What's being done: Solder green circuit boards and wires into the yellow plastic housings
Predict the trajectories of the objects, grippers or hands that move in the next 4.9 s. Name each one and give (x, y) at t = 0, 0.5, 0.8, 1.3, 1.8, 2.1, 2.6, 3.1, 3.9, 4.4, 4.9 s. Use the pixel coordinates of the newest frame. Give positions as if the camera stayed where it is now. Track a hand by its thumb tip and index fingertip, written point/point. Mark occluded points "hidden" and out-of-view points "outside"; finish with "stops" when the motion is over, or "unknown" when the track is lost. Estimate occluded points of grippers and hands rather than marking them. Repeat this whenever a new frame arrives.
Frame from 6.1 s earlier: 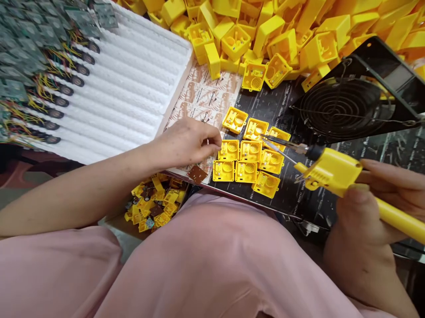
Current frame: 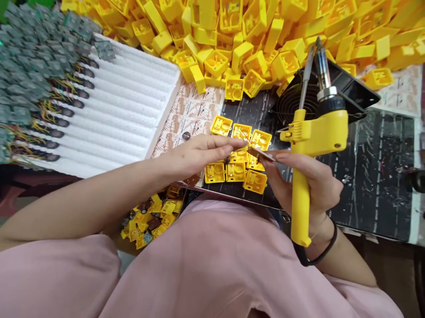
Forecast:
yellow soldering gun: (309, 146) (331, 157) (312, 153) (287, 147) (268, 143) (265, 144) (268, 144) (277, 145) (265, 150) (269, 149) (271, 145)
left hand: (237, 143)/(249, 147) (221, 136)/(224, 140) (206, 129)/(208, 132) (207, 127)/(209, 129) (211, 121)/(211, 124) (211, 123)/(212, 125) (212, 122)/(213, 124) (212, 122)/(213, 124) (212, 127)/(212, 129) (210, 127)/(213, 129) (212, 124)/(213, 127)
right hand: (268, 161)/(271, 163) (290, 183)/(288, 163) unknown

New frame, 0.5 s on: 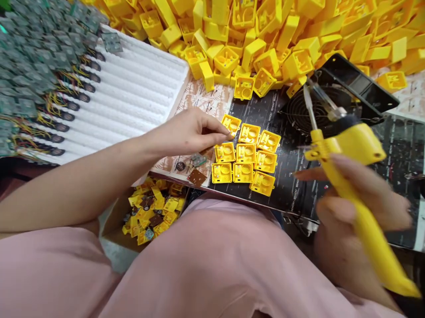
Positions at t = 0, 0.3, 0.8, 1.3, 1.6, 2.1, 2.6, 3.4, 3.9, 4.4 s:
yellow soldering gun: (345, 163) (324, 158) (297, 151) (277, 146) (274, 146) (277, 146) (286, 148) (275, 153) (279, 152) (281, 148)
left hand: (228, 137)/(230, 141) (212, 128)/(214, 132) (213, 126)/(215, 128) (217, 121)/(217, 124) (217, 123)/(217, 125) (218, 121)/(218, 124) (218, 122)/(218, 124) (218, 127)/(217, 129) (216, 127)/(218, 129) (218, 123)/(218, 127)

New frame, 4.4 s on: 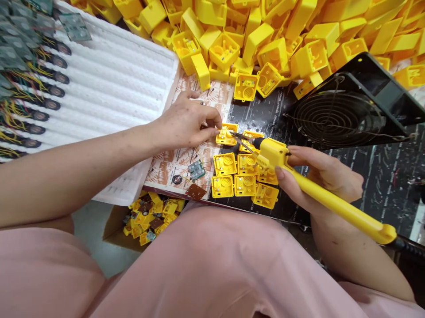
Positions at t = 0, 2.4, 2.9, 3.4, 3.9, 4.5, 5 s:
yellow soldering gun: (291, 170) (329, 167) (347, 168) (337, 184) (392, 197) (317, 179) (325, 180)
small wired circuit board: hidden (213, 108) (275, 168) (247, 158) hidden hidden hidden
left hand: (217, 130)/(217, 132) (233, 114)/(217, 109) (251, 144)/(257, 140) (269, 133)/(275, 138) (234, 135)/(233, 135) (237, 134)/(234, 136) (238, 134)/(234, 135)
right hand: (273, 168)/(288, 149) (295, 176)/(302, 155) (291, 169)/(315, 172) (279, 185)/(296, 185) outside (291, 176)/(306, 180) unknown

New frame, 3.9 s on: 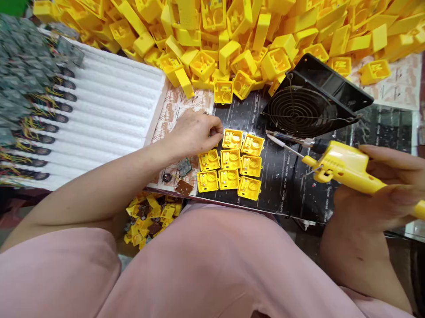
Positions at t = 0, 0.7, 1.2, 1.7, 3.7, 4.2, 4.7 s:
yellow soldering gun: (349, 172) (285, 165) (292, 164) (298, 164) hidden hidden (290, 154)
left hand: (217, 135)/(218, 136) (220, 133)/(219, 136) (221, 133)/(218, 135) (222, 133)/(222, 139) (207, 118)/(212, 121) (59, 37)/(49, 32) (236, 146)/(233, 148)
right hand: (394, 188)/(373, 142) (265, 165)/(275, 166) unknown

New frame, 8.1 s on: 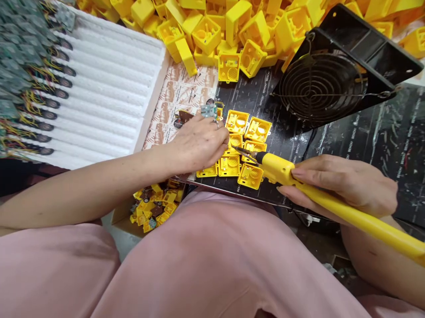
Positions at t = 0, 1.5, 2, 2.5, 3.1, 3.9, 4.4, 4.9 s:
yellow soldering gun: hidden hidden hidden (310, 144) (305, 172) (306, 194) (306, 206) (284, 213)
small wired circuit board: (64, 18) (64, 18) hidden hidden (252, 167) (205, 155) hidden hidden
left hand: (226, 141)/(219, 145) (227, 145)/(226, 149) (70, 14)/(70, 5) (193, 90)/(207, 90) (237, 175)/(260, 160) (213, 162)/(219, 162) (214, 158)/(213, 162) (217, 166)/(212, 169)

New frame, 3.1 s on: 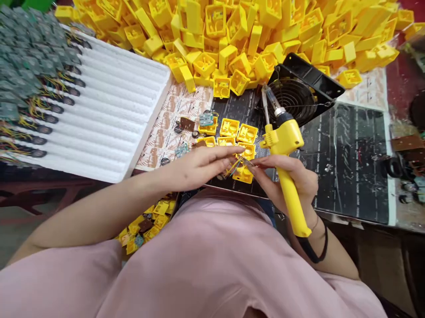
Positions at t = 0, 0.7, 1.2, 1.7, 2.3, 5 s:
yellow soldering gun: (284, 155) (287, 174) (289, 186) (274, 197) (282, 193) (271, 163)
small wired circuit board: (244, 163) (202, 158) hidden hidden hidden hidden
left hand: (232, 166)/(251, 154) (211, 159)/(216, 160) (210, 158)/(209, 163) (213, 166)/(208, 170) (212, 166)/(208, 169) (213, 172)/(222, 160)

